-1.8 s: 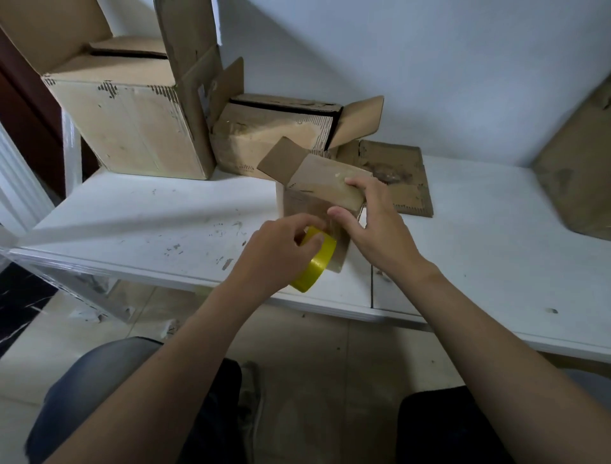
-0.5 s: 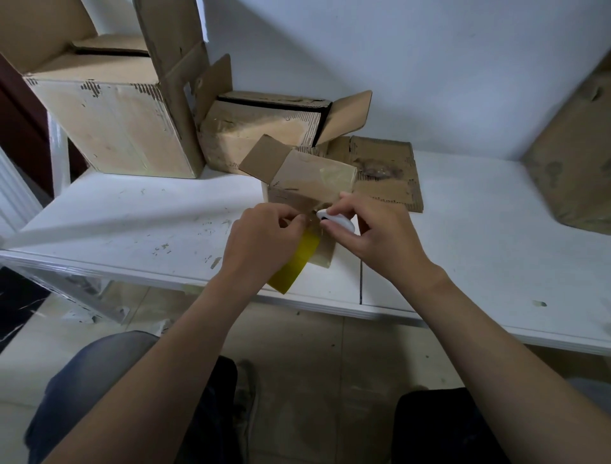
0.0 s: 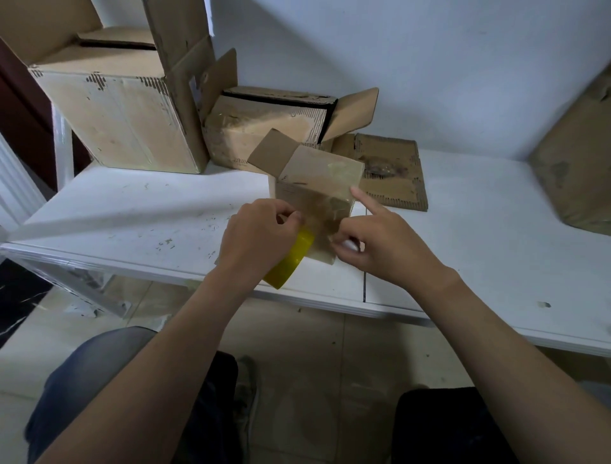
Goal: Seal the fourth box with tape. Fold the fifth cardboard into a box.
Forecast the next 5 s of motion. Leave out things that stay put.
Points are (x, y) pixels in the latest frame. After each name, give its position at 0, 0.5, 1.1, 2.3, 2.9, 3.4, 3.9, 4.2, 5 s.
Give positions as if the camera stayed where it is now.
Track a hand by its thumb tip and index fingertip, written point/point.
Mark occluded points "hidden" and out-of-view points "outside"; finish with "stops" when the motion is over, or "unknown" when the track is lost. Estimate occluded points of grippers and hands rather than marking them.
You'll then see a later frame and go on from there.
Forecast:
small cardboard box: (313, 193) (313, 193) (305, 198) (346, 197) (467, 179) (528, 168) (539, 166) stops
yellow tape roll: (287, 256) (283, 269) (273, 272) (285, 223) (421, 182) (495, 155) (494, 158) (450, 174) (334, 224)
small white box cutter: (349, 245) (382, 272) stops
left hand: (296, 207)/(296, 208) (296, 221)/(294, 223) (280, 223)/(280, 224) (308, 193)/(279, 179) (441, 197)/(441, 154) (503, 175)/(513, 150) (502, 178)/(518, 150) (463, 171)/(468, 153) (337, 205)/(314, 184)
right hand: (339, 241)/(350, 250) (379, 268)/(380, 268) (316, 204)/(322, 176) (360, 242)/(369, 195) (487, 218)/(517, 193) (556, 190)/(570, 178) (551, 202)/(562, 199) (499, 175)/(503, 166) (343, 192)/(346, 196)

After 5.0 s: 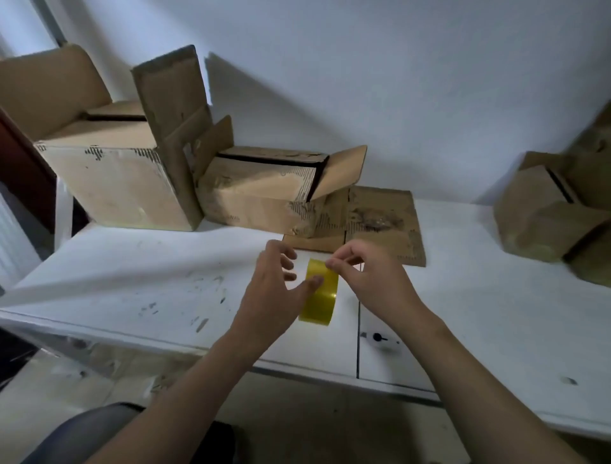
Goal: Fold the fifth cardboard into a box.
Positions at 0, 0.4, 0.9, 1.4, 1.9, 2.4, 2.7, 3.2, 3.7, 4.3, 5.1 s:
yellow tape roll: (319, 292) (320, 296) (327, 293) (323, 293) (324, 294) (330, 278) (323, 298) (271, 269) stops
worn cardboard box with torn flaps: (363, 222) (363, 222) (363, 222) (363, 222) (363, 222) (363, 222) (363, 222) (363, 222) (364, 222) (395, 199) (369, 189)
left hand: (321, 272)/(297, 251) (321, 264)/(319, 256) (327, 267)/(324, 264) (325, 266)/(324, 263) (324, 264)/(324, 261) (352, 284)/(316, 234) (334, 262)/(323, 252) (273, 281)/(278, 266) (324, 238)/(318, 218) (342, 227)/(328, 207) (344, 184)/(355, 195)
right hand: (327, 258)/(330, 263) (325, 263)/(328, 266) (336, 260)/(335, 264) (331, 268)/(327, 258) (332, 265)/(330, 257) (336, 259)/(339, 257) (330, 259)/(344, 264) (388, 257)/(393, 249) (409, 239)/(416, 235) (462, 205)/(470, 188) (441, 210)/(469, 183)

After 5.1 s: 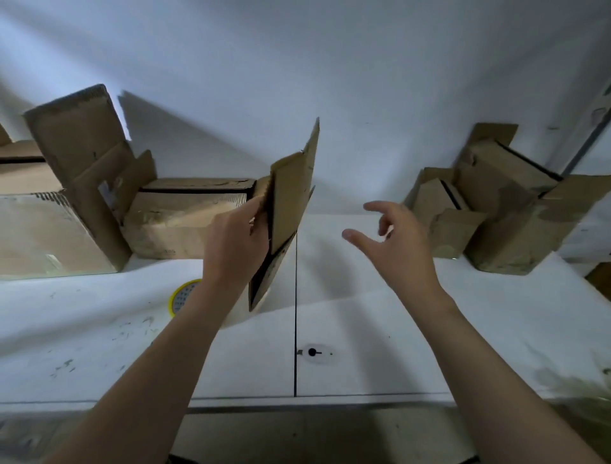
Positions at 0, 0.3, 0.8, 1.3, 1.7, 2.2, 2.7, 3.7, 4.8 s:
small white box cutter: (317, 353) (317, 353) (317, 353) (317, 353) (317, 353) (317, 353) (317, 353) (317, 353) (319, 341)
worn cardboard box with torn flaps: (284, 215) (282, 222) (284, 219) (350, 228) (351, 254) (343, 250) (339, 245) (355, 235) (396, 258)
left hand: (256, 214)/(266, 223) (257, 211)/(276, 203) (229, 208)/(240, 207) (276, 235)/(279, 226) (295, 250)/(320, 221) (283, 241)/(304, 213) (284, 252)/(315, 226) (325, 230)/(341, 233) (323, 358)/(326, 336)
right hand: (344, 229)/(365, 203) (272, 272)/(316, 201) (345, 246)/(355, 203) (419, 226)/(440, 195) (416, 239)/(415, 219) (368, 320)/(385, 242) (366, 259)/(384, 222) (325, 274)/(360, 242) (383, 284)/(402, 215)

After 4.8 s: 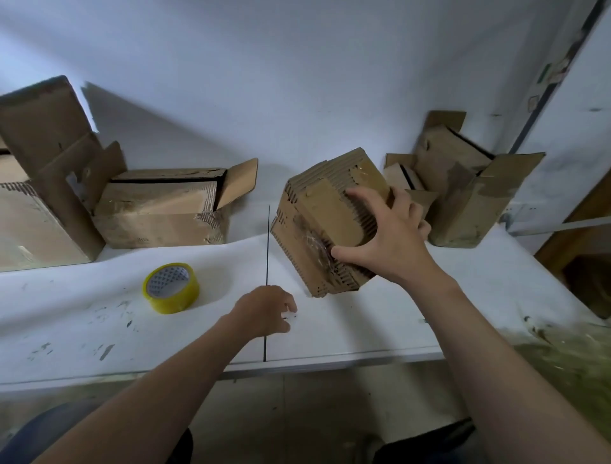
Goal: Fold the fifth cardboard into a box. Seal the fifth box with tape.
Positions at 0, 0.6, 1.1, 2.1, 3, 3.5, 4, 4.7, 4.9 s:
yellow tape roll: (171, 287) (171, 287) (171, 287) (167, 281) (264, 213) (278, 208) (306, 214) (290, 233) (291, 232)
small white box cutter: (286, 312) (191, 285) (203, 248) (215, 306) stops
worn cardboard box with torn flaps: (332, 222) (278, 246) (276, 289) (274, 283) stops
left hand: (290, 327)/(293, 308) (196, 286)/(191, 286) (211, 248)/(209, 246) (167, 286)/(173, 284) (256, 207)/(253, 196) (240, 203)/(244, 210) (212, 215)/(216, 221) (202, 246)/(204, 249) (198, 246)/(199, 250)
right hand: (331, 250)/(347, 190) (289, 279)/(273, 221) (291, 302)/(262, 265) (279, 289)/(264, 250) (272, 239)/(271, 198) (300, 219)/(268, 186) (338, 212)/(302, 176) (316, 231)/(281, 213) (311, 235)/(278, 222)

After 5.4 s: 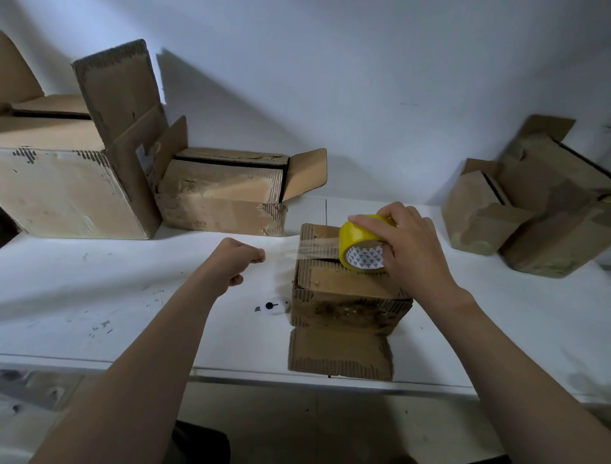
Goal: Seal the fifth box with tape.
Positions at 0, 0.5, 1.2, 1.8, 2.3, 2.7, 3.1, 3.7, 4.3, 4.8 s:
yellow tape roll: (367, 244) (360, 245) (362, 243) (380, 241) (400, 247) (442, 255) (457, 268) (449, 284) (501, 313) (432, 352)
worn cardboard box with torn flaps: (347, 291) (347, 291) (349, 293) (352, 295) (352, 296) (354, 296) (352, 296) (358, 295) (375, 282) (382, 280)
left hand: (262, 254)/(261, 260) (294, 276)/(286, 280) (326, 264)/(318, 232) (325, 267)/(314, 231) (328, 267)/(319, 234) (329, 267)/(322, 233) (326, 266)/(318, 235) (353, 280)/(332, 251) (432, 311)/(417, 270) (372, 304)/(418, 294)
right hand: (394, 244)/(356, 213) (399, 246)/(361, 215) (387, 244)/(380, 203) (383, 238)/(384, 200) (399, 246)/(381, 213) (442, 251)/(395, 237) (464, 269)/(416, 260) (446, 286)/(409, 270) (458, 268)/(452, 284) (416, 290)/(408, 279)

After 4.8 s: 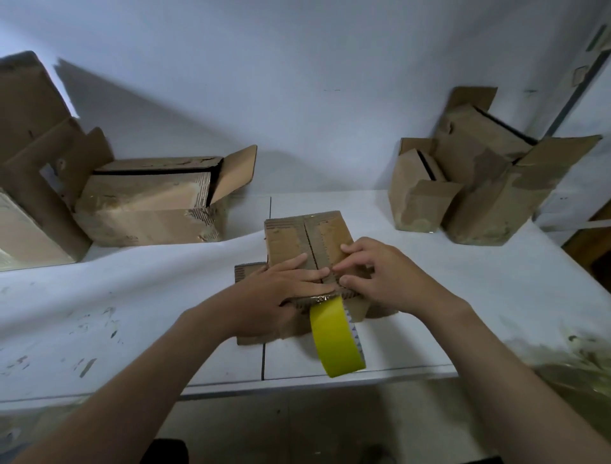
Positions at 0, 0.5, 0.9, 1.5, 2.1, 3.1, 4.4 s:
yellow tape roll: (337, 336) (337, 336) (308, 360) (306, 389) (305, 409) (307, 444) (307, 444)
small white box cutter: (207, 315) (207, 315) (207, 315) (207, 315) (207, 315) hidden (300, 309)
worn cardboard box with torn flaps: (311, 273) (303, 274) (301, 279) stops
left hand: (294, 299)/(338, 283) (273, 302)/(297, 290) (317, 321)/(312, 312) (316, 333)/(312, 322) (318, 347)/(303, 341) (218, 304)/(206, 295) (306, 309)/(297, 302)
right hand: (339, 279)/(331, 268) (312, 279)/(297, 270) (299, 292)/(296, 281) (298, 308)/(293, 278) (300, 311)/(294, 277) (302, 311)/(293, 272) (304, 329)/(291, 302)

